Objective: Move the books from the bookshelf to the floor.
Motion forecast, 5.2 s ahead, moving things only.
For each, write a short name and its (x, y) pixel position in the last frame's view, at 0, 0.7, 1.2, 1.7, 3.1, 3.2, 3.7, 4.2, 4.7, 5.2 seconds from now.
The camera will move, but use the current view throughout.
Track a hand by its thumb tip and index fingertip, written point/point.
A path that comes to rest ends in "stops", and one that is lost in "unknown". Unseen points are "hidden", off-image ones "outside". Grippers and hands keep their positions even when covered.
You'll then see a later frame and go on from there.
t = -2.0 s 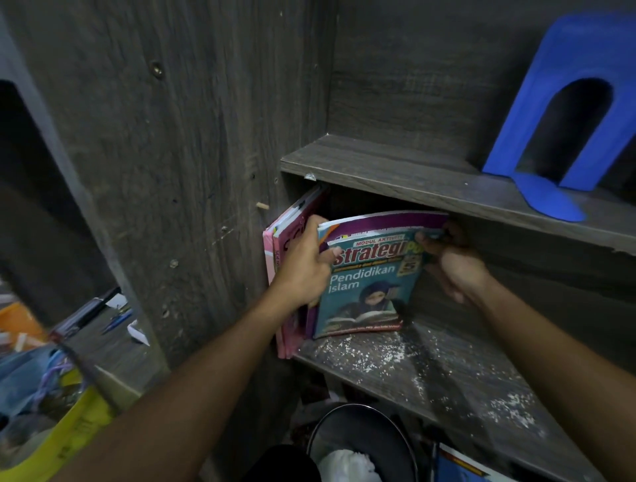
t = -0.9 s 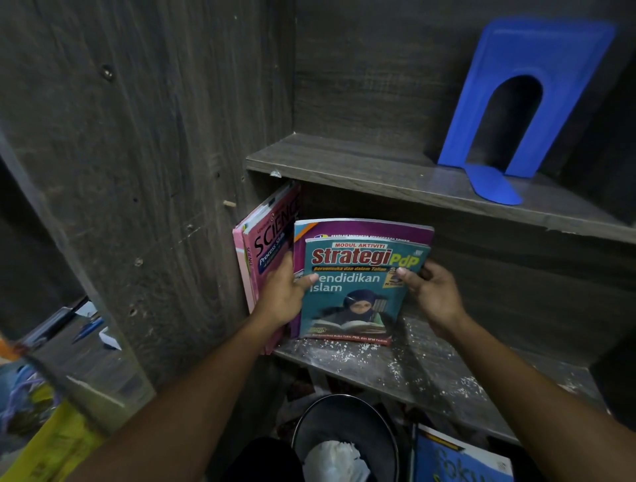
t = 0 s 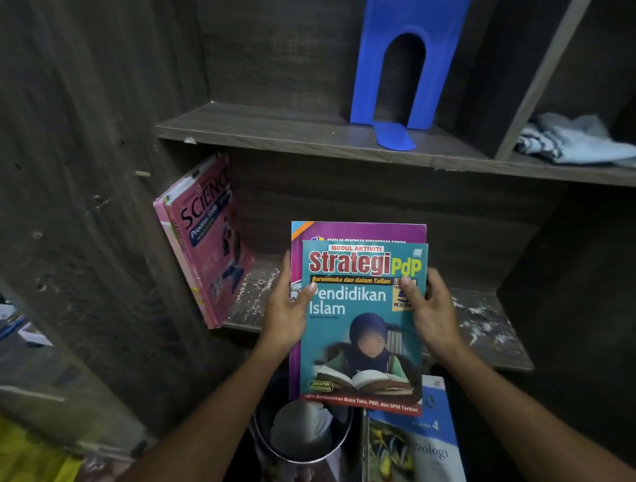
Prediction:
teal and purple workbooks: (361, 318) (413, 429) (422, 480) (417, 474) (413, 452) (412, 451) (415, 448) (403, 383) stops
left hand: (315, 284)/(306, 258) (376, 379)/(374, 357) (386, 419)/(382, 398) (386, 413)/(380, 396) (380, 412)/(373, 393) (377, 413)/(370, 396) (389, 418)/(385, 395) (410, 386)/(407, 361) (376, 319)/(383, 271) (265, 264)/(254, 211)
right hand: (405, 280)/(405, 275) (462, 390)/(462, 391) (470, 441)/(475, 427) (458, 430)/(462, 416) (446, 419)/(452, 404) (442, 419)/(452, 404) (433, 429)/(437, 419) (445, 407)/(441, 383) (404, 336)/(407, 281) (295, 261)/(288, 191)

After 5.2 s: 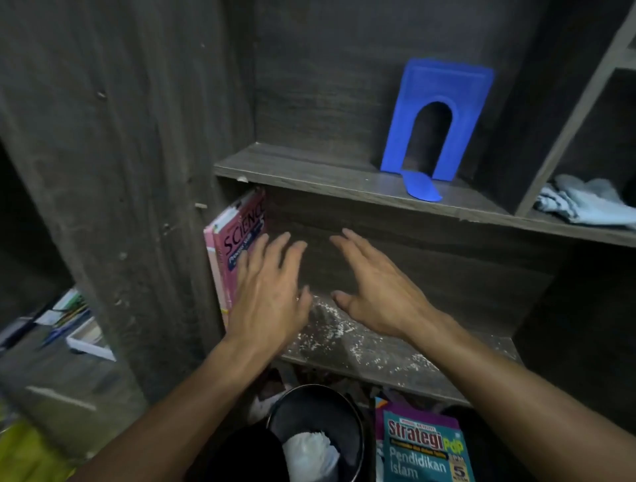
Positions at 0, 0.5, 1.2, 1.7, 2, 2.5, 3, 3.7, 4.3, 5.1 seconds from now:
pink Science books: (237, 260) (237, 260) (248, 256) (250, 264) (256, 262) (255, 264) (262, 272) (283, 279) (354, 296) (443, 381)
left hand: (300, 294)/(294, 246) (250, 277)/(223, 228) (241, 269)/(223, 222) (255, 254)/(220, 220) (256, 255)/(244, 243) (242, 267)/(239, 289) (238, 290)/(236, 292) (245, 275)/(231, 258) (321, 282)/(309, 257) (415, 338)/(404, 313)
right hand: (329, 294)/(327, 230) (259, 255)/(247, 205) (253, 247)/(228, 216) (268, 245)/(246, 208) (259, 240)/(258, 202) (255, 232)/(259, 194) (269, 229)/(263, 210) (317, 248)/(321, 231) (408, 269)/(418, 255) (521, 351)/(534, 339)

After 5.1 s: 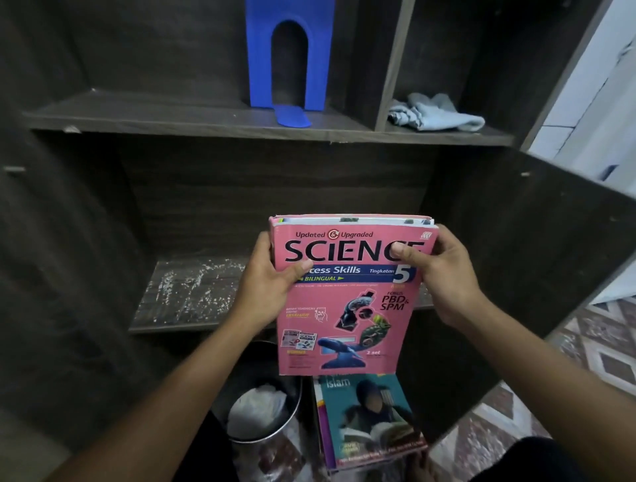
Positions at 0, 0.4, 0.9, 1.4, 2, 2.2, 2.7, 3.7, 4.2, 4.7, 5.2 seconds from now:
pink Science books: (348, 295) (359, 342) (362, 383) (355, 383) (364, 380) (372, 399) (370, 405) (362, 385) (363, 385) (366, 385) (361, 328)
left hand: (310, 261)/(296, 240) (324, 300)/(310, 280) (328, 331)/(318, 317) (316, 323)/(306, 320) (327, 354)/(312, 325) (330, 371)/(314, 345) (333, 380)/(322, 353) (327, 371)/(319, 349) (327, 377)/(314, 356) (339, 375)/(323, 356) (345, 355)/(344, 335)
right hand: (394, 246)/(404, 234) (396, 286)/(403, 277) (390, 319)/(396, 316) (386, 349)/(398, 310) (396, 345)/(403, 316) (398, 357)/(406, 328) (391, 364)/(394, 343) (378, 348)/(377, 334) (380, 353)/(378, 337) (376, 360)/(377, 352) (382, 360)/(376, 341)

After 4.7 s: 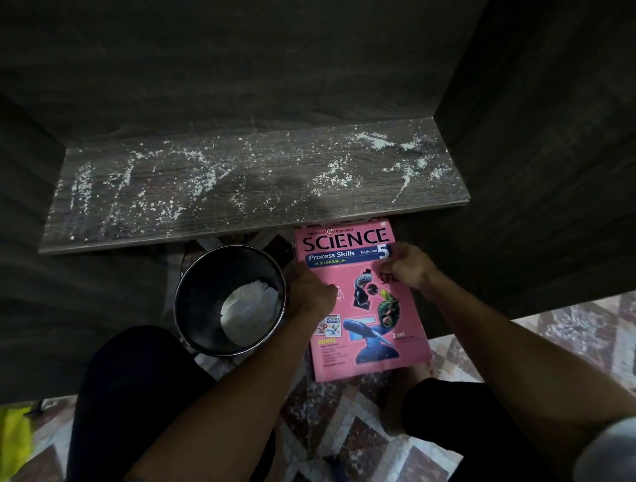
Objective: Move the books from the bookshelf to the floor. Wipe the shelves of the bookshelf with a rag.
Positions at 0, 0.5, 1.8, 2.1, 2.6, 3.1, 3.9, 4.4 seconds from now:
pink Science books: (360, 298) (355, 240) stops
left hand: (328, 288)/(309, 264) (330, 277)/(330, 250) unknown
right hand: (374, 270)/(377, 260) (380, 283)/(375, 255) unknown

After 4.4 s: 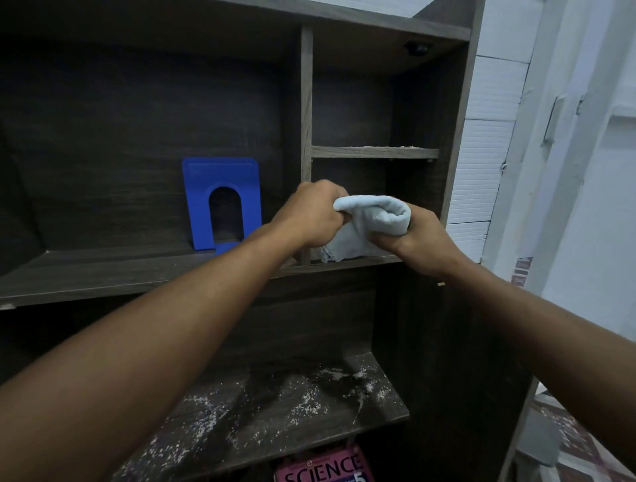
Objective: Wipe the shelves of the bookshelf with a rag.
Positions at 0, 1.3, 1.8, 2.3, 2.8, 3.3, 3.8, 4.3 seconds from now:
light blue rag: (366, 224) (312, 394) (308, 456) (299, 466) (285, 468) (279, 471) (278, 443) (341, 378)
left hand: (345, 213)/(349, 217) (317, 344)/(301, 294) outside/(273, 429) outside outside outside outside outside
right hand: (372, 233)/(368, 214) (340, 349)/(337, 335) (333, 420)/(333, 410) (322, 445)/(321, 439) (311, 452)/(312, 443) (307, 453)/(309, 445) (308, 419)/(311, 416) (366, 359)/(373, 341)

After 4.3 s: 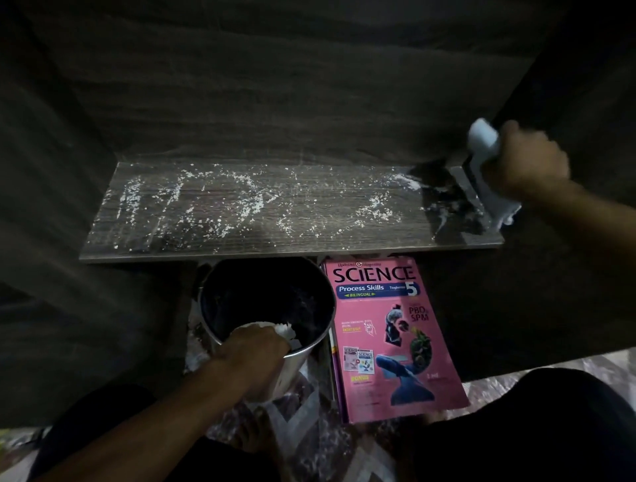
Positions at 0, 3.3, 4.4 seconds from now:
light blue rag: (489, 174) (428, 173) (399, 197)
small round metal bin: (266, 310) (262, 289) (248, 306)
left hand: (284, 359)/(292, 336) (291, 386)/(290, 357) (279, 359)/(286, 345)
right hand: (486, 165)/(506, 142) (428, 168)/(434, 167) (393, 212)/(396, 209)

